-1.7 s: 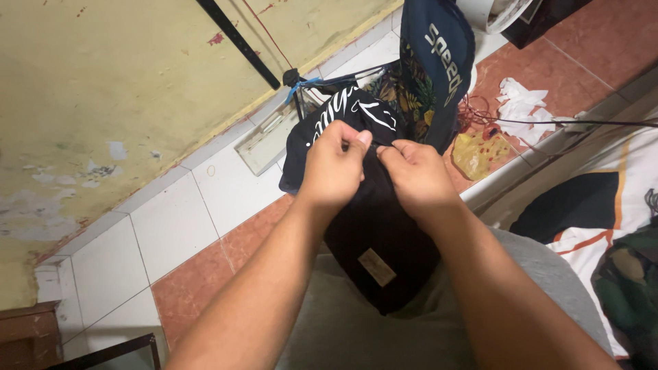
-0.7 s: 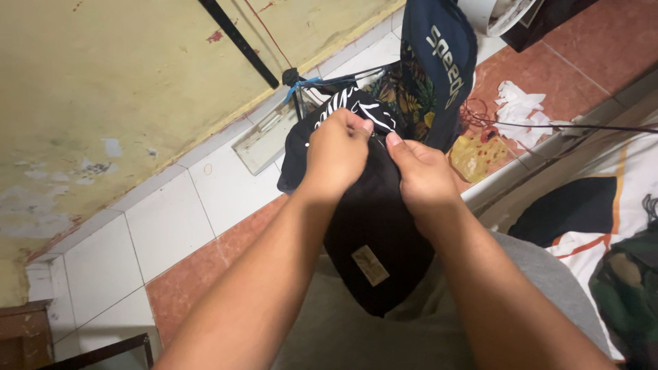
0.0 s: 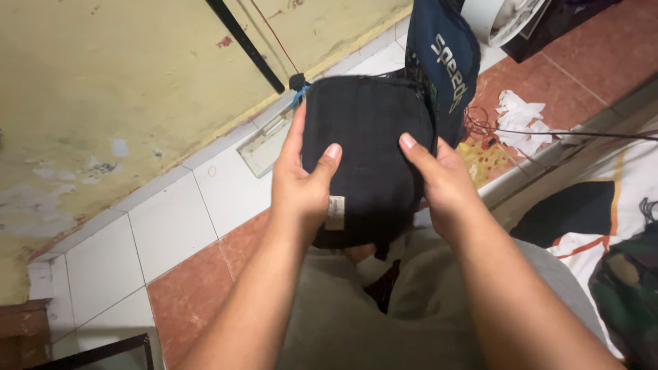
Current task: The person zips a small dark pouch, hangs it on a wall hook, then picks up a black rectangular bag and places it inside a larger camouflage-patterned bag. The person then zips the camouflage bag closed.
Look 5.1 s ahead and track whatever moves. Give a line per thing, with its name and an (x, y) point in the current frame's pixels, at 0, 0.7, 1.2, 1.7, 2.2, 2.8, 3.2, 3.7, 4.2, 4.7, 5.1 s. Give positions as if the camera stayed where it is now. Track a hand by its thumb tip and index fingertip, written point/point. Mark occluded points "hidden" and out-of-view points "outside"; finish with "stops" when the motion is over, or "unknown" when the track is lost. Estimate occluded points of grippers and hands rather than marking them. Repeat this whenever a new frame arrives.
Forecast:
black rectangular pouch with beige label: (365, 159) (392, 177) (369, 185) (390, 169) (420, 150) (432, 146) (447, 141) (393, 113) (359, 116) (367, 114) (372, 132)
left hand: (339, 146)/(309, 98) (375, 177)/(361, 122) (353, 169)/(332, 140) (331, 112)/(339, 89) (387, 131)/(358, 72) (478, 233)/(459, 143) (484, 229)/(467, 146) (379, 150)/(374, 123) (294, 128)/(304, 112) (296, 144)/(270, 126) (330, 191)/(329, 183)
right hand: (410, 137)/(397, 133) (442, 132)/(421, 129) (442, 134)/(422, 148) (420, 153)/(400, 129) (432, 138)/(402, 142) (427, 123)/(394, 116) (432, 136)/(399, 119) (417, 143)/(417, 118) (415, 144)/(410, 124) (438, 130)/(443, 99) (441, 129)/(447, 101)

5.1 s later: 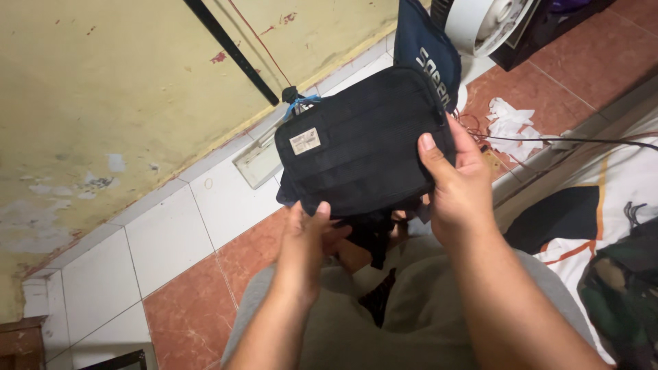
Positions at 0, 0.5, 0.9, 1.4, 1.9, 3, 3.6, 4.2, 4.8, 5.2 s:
black rectangular pouch with beige label: (362, 144) (318, 53) (311, 34) (351, 129) (334, 128) stops
camouflage bag with black buckle strap: (621, 288) (621, 288) (621, 288) (621, 288) (621, 288) (620, 245) (487, 204) (324, 238) (317, 231) (282, 221)
left hand: (324, 204)/(323, 196) (256, 83)/(242, 62) (284, 74)/(268, 65) (343, 158)/(322, 165) (470, 127)/(439, 75) (580, 191)/(560, 165) (328, 185)/(302, 122) (257, 247)/(233, 215) (287, 256)/(283, 203) (192, 225)/(203, 160)
right hand: (426, 137)/(431, 110) (465, 129)/(449, 122) (490, 126)/(470, 125) (475, 123)/(458, 122) (597, 139)/(574, 132) outside (620, 184)/outside (373, 260)/(396, 223) (282, 326)/(278, 289) (356, 260)/(385, 214)

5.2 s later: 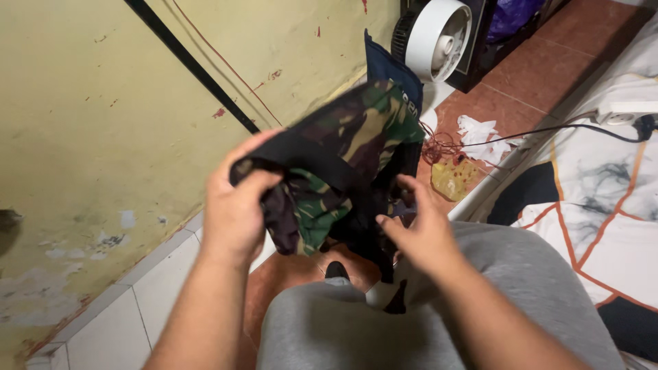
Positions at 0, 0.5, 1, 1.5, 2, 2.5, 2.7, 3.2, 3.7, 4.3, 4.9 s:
camouflage bag with black buckle strap: (334, 164) (293, 124) (328, 180) (386, 256) (368, 252) (362, 225) (352, 236) (339, 248) stops
left hand: (274, 176)/(278, 132) (218, 138)/(212, 110) (282, 196)/(295, 135) (386, 236)/(403, 189) (370, 222)/(378, 199) (398, 208)/(398, 135) (393, 221)/(383, 172) (371, 214)/(352, 189) (365, 226)/(362, 165) (355, 212)/(345, 169) (369, 222)/(354, 165)
right hand: (384, 218)/(401, 179) (357, 238)/(354, 229) (422, 161)/(399, 186) (412, 178)/(403, 212) (402, 195)/(382, 190) (425, 153)/(409, 154) (418, 180)/(403, 165) (382, 221)/(377, 187) (379, 216)/(378, 180) (370, 214)/(372, 175) (371, 213)/(374, 177)

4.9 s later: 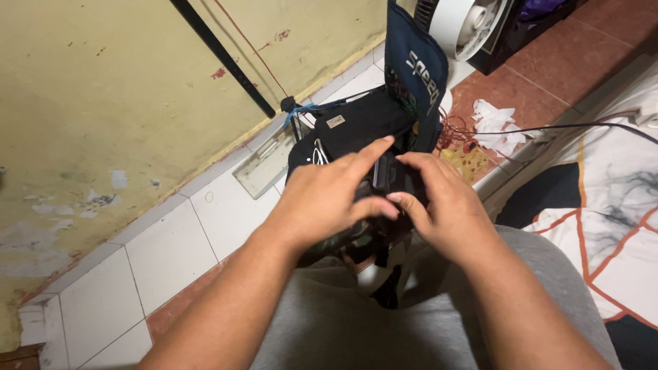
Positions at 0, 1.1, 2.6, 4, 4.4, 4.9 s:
left hand: (394, 207)/(384, 144) (391, 210)/(390, 168) (387, 214)/(375, 191) (394, 203)/(387, 163) (384, 209)/(386, 178) (390, 195)/(396, 171)
right hand: (395, 197)/(403, 158) (407, 206)/(418, 171) (391, 211)/(386, 177) (408, 197)/(418, 171) (408, 205)/(411, 183) (415, 194)/(412, 179)

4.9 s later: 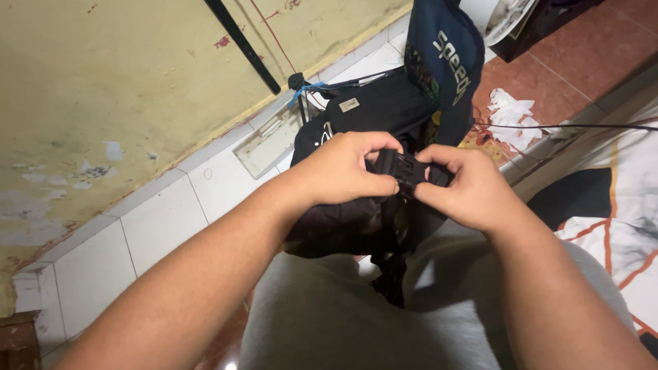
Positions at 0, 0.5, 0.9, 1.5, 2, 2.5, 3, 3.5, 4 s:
camouflage bag with black buckle strap: (344, 214) (346, 209) (340, 201) (332, 189) (316, 161) (336, 94) (353, 117) (375, 145) (374, 165)
left hand: (394, 189)/(402, 164) (388, 178)/(389, 145) (363, 135)/(359, 111) (335, 106)/(332, 101) (322, 93)/(284, 64) (334, 27)/outside (379, 166)/(373, 135) (388, 146)/(381, 93) (408, 146)/(399, 117)
right hand: (419, 190)/(417, 174) (417, 182)/(422, 156) (479, 129)/(472, 128) (525, 111)/(520, 116) (508, 108)/(530, 110) (468, 120)/(487, 117) (433, 146)/(437, 139) (439, 134)/(451, 123) (428, 136)/(430, 119)

